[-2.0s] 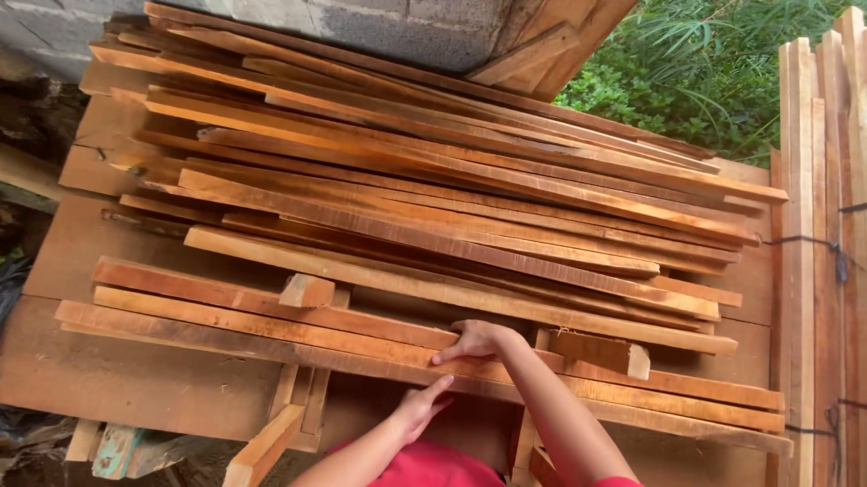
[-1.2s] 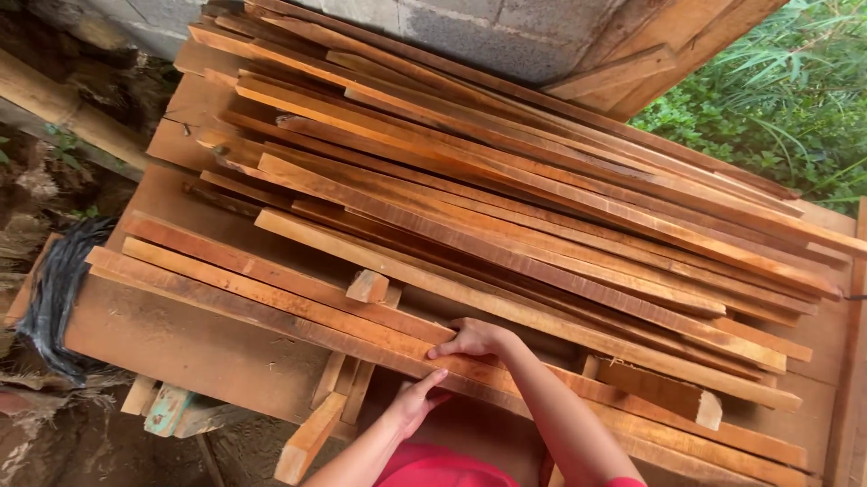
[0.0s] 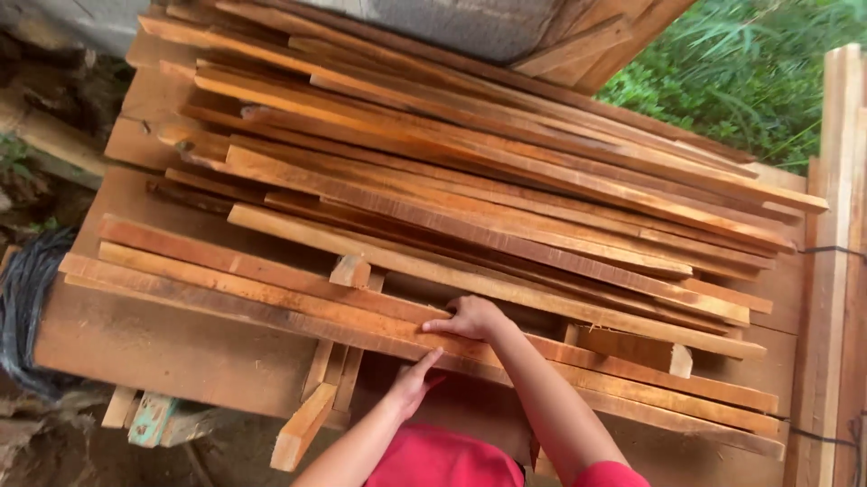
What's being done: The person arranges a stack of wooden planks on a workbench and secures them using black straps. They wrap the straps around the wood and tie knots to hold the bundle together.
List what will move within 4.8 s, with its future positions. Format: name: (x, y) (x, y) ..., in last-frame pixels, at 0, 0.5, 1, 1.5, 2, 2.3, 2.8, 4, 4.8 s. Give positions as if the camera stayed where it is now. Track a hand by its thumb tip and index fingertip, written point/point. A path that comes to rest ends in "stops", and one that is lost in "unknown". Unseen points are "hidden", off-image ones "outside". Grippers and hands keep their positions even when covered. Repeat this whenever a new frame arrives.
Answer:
bundle of long wooden planks: (417, 329) (432, 327) (443, 315) stops
black strap: hidden hidden hidden hidden hidden hidden hidden (96, 285) (221, 249)
left hand: (436, 352)/(444, 349) (436, 344)/(443, 343) (453, 401)/(438, 324) (455, 377)/(438, 317) (459, 361)/(435, 314) (423, 333)/(410, 298) (209, 291)/(192, 256) (64, 295)/(70, 287) (82, 302)/(78, 295)
right hand: (425, 330)/(456, 322) (436, 308)/(461, 314) (456, 364)/(491, 320) (451, 370)/(489, 319) (460, 362)/(490, 317) (403, 364)/(414, 336) (182, 301)/(214, 265) (119, 279)/(133, 284) (223, 228)/(220, 224)

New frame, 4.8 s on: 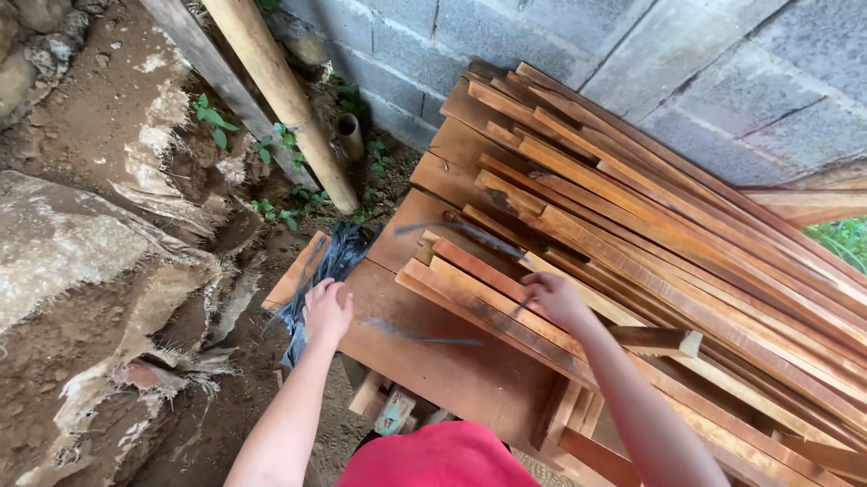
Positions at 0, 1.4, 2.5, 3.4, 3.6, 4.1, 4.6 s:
black strap: (522, 304) (558, 356) (569, 386) (587, 384) (587, 384) (595, 371) (574, 329)
left hand: (351, 298)/(345, 289) (487, 344)/(510, 333) (573, 393)/(566, 396) (574, 349)/(559, 358) (574, 351)/(557, 358) (588, 364)/(582, 373) (583, 340)/(588, 351)
right hand: (537, 289)/(524, 283) (538, 300)/(545, 318) (582, 349)/(576, 336) (606, 367)/(601, 351) (606, 369)/(601, 353) (617, 335)/(600, 334) (626, 334)/(610, 308)

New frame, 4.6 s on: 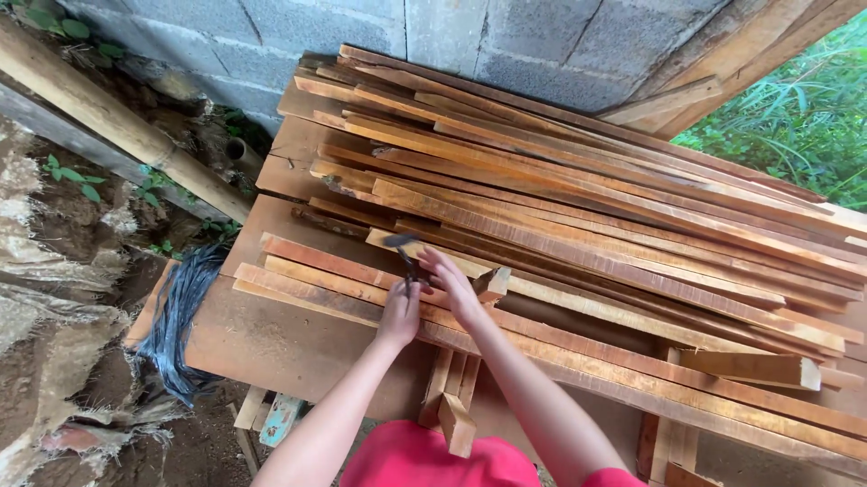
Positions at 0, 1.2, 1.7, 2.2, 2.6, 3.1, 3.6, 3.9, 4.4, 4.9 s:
black strap: (408, 277) (423, 296) (418, 282) (418, 290) stops
left hand: (415, 284)/(431, 294) (439, 266)/(428, 268) (429, 284)/(425, 280) (424, 275)/(424, 285) (424, 278)/(416, 281) (427, 276)/(417, 294) (412, 309)/(409, 321) (412, 308)/(413, 322) (419, 301)/(429, 317) (423, 284)/(432, 300)
right hand: (436, 266)/(424, 245) (430, 279)/(424, 291) (431, 261)/(426, 270) (434, 280)/(424, 268) (427, 285)/(424, 281) (433, 263)/(425, 267) (436, 258)/(436, 265) (437, 255)/(428, 266) (423, 265)/(434, 273) (424, 268)/(433, 276)

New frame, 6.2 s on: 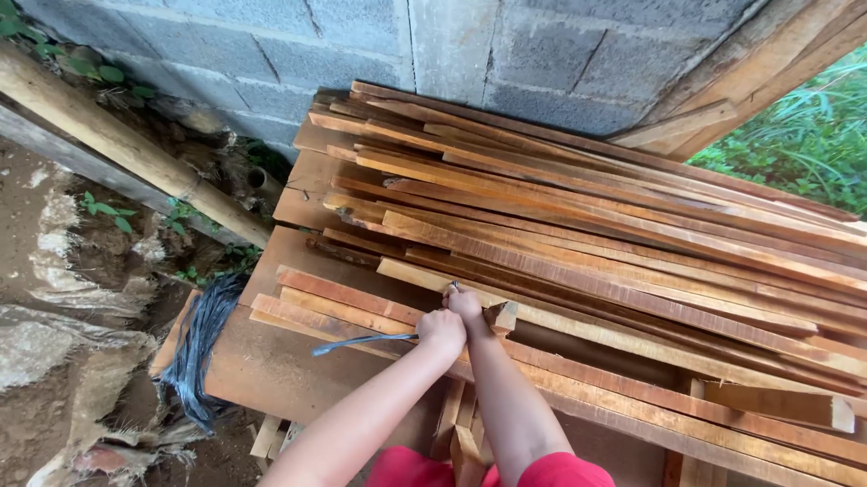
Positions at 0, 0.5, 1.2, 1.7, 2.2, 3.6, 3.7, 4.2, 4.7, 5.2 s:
left hand: (450, 324)/(449, 329) (435, 329)/(433, 323) (432, 335)/(434, 342) (427, 336)/(430, 341) (429, 334)/(433, 339) (429, 335)/(431, 336) (429, 334)/(431, 335) (426, 333)/(431, 337) (423, 336)/(427, 336) (402, 359)/(399, 372)
right hand: (446, 293)/(439, 303) (444, 289)/(435, 301) (445, 295)/(441, 300) (443, 293)/(440, 299) (435, 315)/(436, 320) (434, 299)/(433, 306) (442, 292)/(433, 301) (442, 293)/(434, 304) (435, 306)/(437, 307) (439, 296)/(431, 301)

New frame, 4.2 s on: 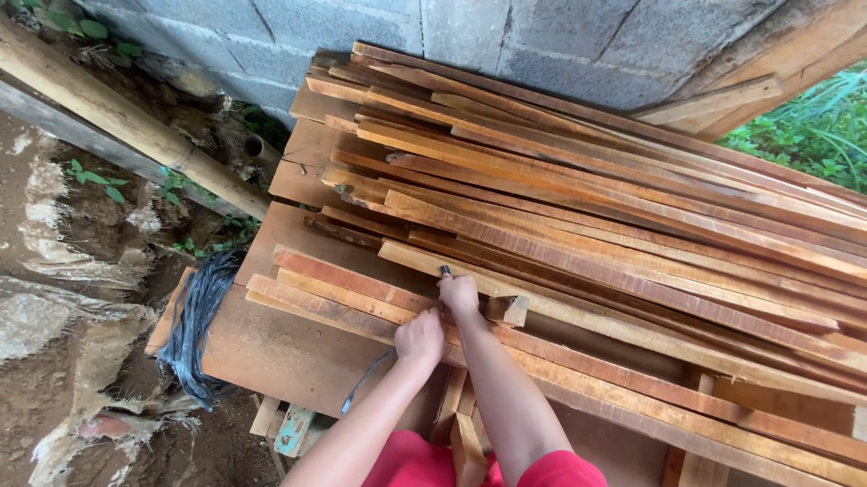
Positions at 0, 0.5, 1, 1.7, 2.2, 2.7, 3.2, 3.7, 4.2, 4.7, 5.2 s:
black strap: (440, 310) (439, 312) (429, 325) (431, 325) (436, 304) (435, 300) (434, 303) (434, 296) (434, 301) (436, 298) (440, 309)
left hand: (429, 321)/(434, 324) (426, 324)/(430, 324) (403, 350)/(399, 362) (401, 361)/(402, 373) (431, 248)/(431, 249) (430, 289)/(428, 286) (438, 297)/(433, 304) (435, 291)/(429, 297) (436, 291)/(435, 297) (434, 283)/(432, 293) (443, 273)/(443, 280)
right hand: (446, 277)/(438, 288) (439, 291)/(441, 292) (443, 281)/(435, 286) (438, 281)/(431, 286) (432, 286)/(427, 295) (437, 280)/(432, 291) (438, 280)/(432, 292) (440, 297)/(435, 282) (439, 302)/(435, 306) (440, 298)/(447, 300) (446, 334)/(448, 333)

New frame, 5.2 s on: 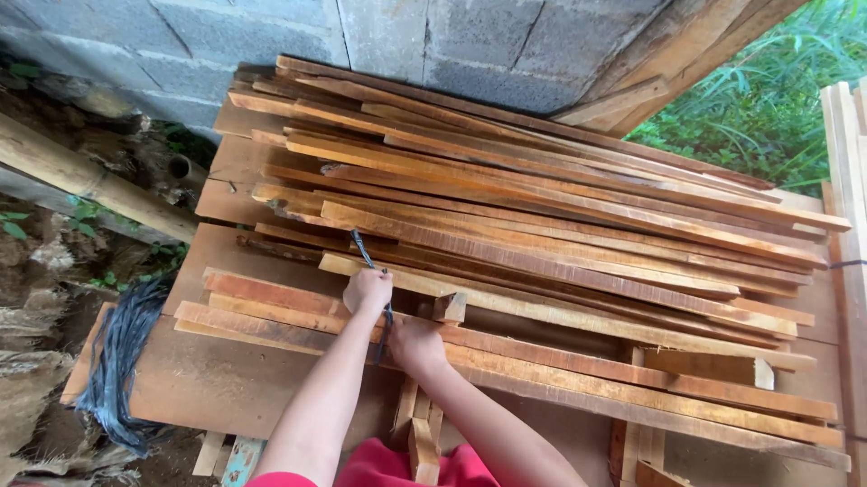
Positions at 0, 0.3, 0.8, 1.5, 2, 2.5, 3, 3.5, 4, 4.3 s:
black strap: (387, 314) (389, 319) (386, 309) (388, 295) (390, 295) (394, 308) (388, 314) (383, 298) stops
left hand: (387, 278)/(389, 285) (387, 275)/(388, 278) (389, 278)/(383, 280) (392, 313)/(393, 312) (387, 302)/(390, 306) (396, 313)/(394, 311) (386, 301)/(385, 302) (388, 313)/(385, 304) (386, 306)/(384, 304) (384, 307)/(382, 306)
right hand: (396, 338)/(398, 337) (393, 338)/(403, 341) (388, 290)/(388, 292) (399, 286)/(389, 293) (395, 323)/(395, 315) (384, 342)/(391, 339) (405, 322)/(402, 326) (383, 289)/(411, 275) (389, 276)/(380, 289) (392, 272)/(384, 285)

